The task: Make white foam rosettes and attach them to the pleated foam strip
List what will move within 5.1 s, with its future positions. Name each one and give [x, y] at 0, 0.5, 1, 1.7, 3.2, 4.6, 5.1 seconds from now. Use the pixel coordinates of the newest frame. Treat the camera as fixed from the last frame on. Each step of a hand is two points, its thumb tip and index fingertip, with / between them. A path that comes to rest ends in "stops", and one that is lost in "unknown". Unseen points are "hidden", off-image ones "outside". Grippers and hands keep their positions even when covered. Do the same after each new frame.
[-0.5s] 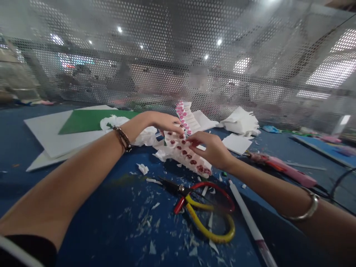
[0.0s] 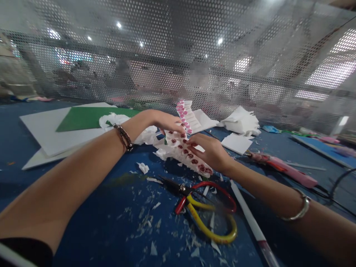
pleated white foam strip with red decorations: [186, 155] [186, 154] [186, 153] [185, 154] [186, 154] [186, 152] [195, 149]
left hand: [188, 135]/[183, 129] [186, 134]/[183, 127] [186, 133]/[182, 126] [185, 134]/[183, 126] [186, 135]/[181, 125] [186, 123]/[181, 112] [208, 164]/[202, 173]
right hand: [188, 148]/[186, 148] [189, 147]/[187, 150] [191, 147]/[188, 148] [187, 150]/[187, 150] [188, 146]/[184, 149] [187, 147]/[188, 147] [217, 173]/[217, 171]

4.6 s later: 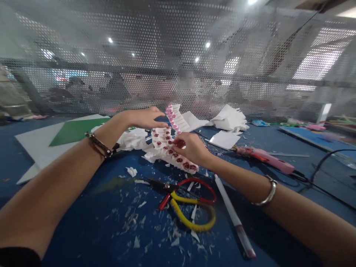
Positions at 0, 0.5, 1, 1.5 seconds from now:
small white foam rosette: hidden [185, 167] [193, 196] [187, 188]
left hand: [169, 126]/[166, 116] [183, 160]/[181, 170] [202, 196]/[201, 199] [193, 189]/[193, 186]
right hand: [172, 148]/[174, 148] [190, 167]/[191, 165] [197, 199]/[194, 197] [232, 191]/[218, 200]

